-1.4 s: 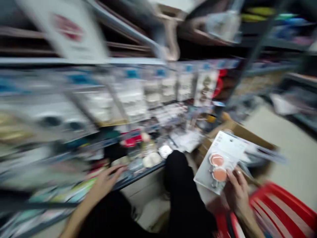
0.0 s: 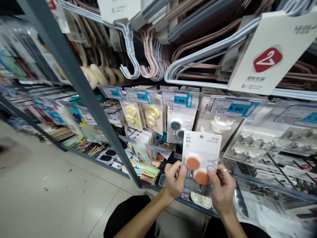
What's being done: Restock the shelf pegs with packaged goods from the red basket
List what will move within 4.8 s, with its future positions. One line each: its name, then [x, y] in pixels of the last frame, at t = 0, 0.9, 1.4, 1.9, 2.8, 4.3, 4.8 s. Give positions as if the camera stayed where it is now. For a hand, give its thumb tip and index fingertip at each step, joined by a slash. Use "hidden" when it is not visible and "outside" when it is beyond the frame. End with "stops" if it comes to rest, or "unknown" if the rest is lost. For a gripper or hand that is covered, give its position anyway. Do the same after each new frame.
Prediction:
orange adhesive hook pack: [200, 162] [197, 151] [176, 132] [177, 126] [177, 123] hidden hidden
left hand: [182, 168]/[177, 179] [177, 158]/[179, 154] [162, 145]/[160, 137] [165, 138]/[162, 131] [173, 146]/[162, 130] unknown
right hand: [206, 170]/[205, 176] [203, 163]/[204, 158] [180, 153]/[191, 135] [181, 145]/[190, 128] [184, 150]/[188, 139] unknown

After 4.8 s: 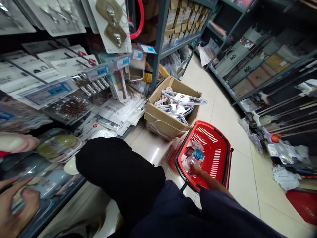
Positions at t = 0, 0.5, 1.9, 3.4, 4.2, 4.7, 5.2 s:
teal adhesive hook pack: [190, 153] [193, 132] hidden hidden hidden hidden hidden

